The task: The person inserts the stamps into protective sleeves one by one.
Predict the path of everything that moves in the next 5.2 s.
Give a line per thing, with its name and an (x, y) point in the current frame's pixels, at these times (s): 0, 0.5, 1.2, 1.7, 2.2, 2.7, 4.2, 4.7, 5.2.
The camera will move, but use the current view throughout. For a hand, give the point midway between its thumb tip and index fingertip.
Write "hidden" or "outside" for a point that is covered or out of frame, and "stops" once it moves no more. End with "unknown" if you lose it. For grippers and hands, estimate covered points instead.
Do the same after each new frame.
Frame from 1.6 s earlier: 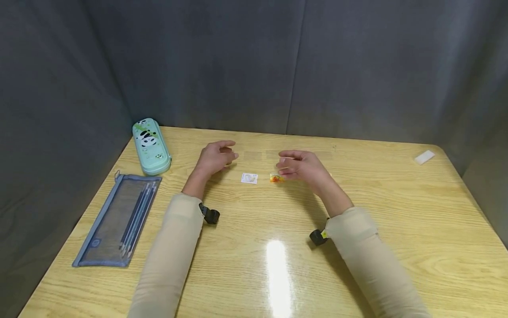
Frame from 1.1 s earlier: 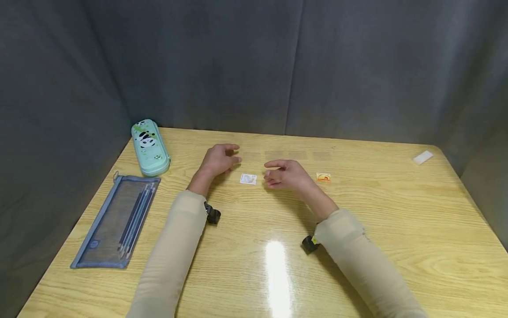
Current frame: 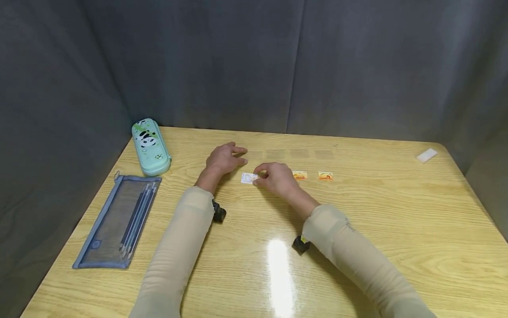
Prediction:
white postage stamp: (249, 178) (249, 181) (252, 185) (260, 174) (283, 161) (298, 159) (296, 158) (293, 157) (291, 155)
clear plastic stamp sleeve: (253, 155) (253, 155) (253, 157) (251, 156) (255, 154) (266, 150) (271, 159) stops
left hand: (248, 155) (248, 152) (249, 158) (250, 154) (256, 146) (265, 156) (269, 160) stops
right hand: (255, 177) (255, 178) (259, 181) (267, 172) (287, 160) (300, 154) (299, 156) (295, 156) (295, 154)

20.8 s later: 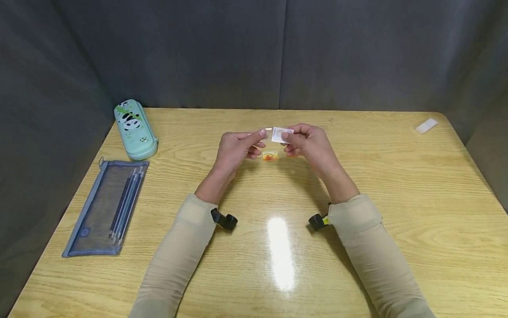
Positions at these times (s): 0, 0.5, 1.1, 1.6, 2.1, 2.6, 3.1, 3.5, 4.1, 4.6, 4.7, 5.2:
white postage stamp: (283, 135) (285, 134) (285, 136) (284, 135) (284, 135) (283, 136) (279, 138) (278, 137) (274, 140) stops

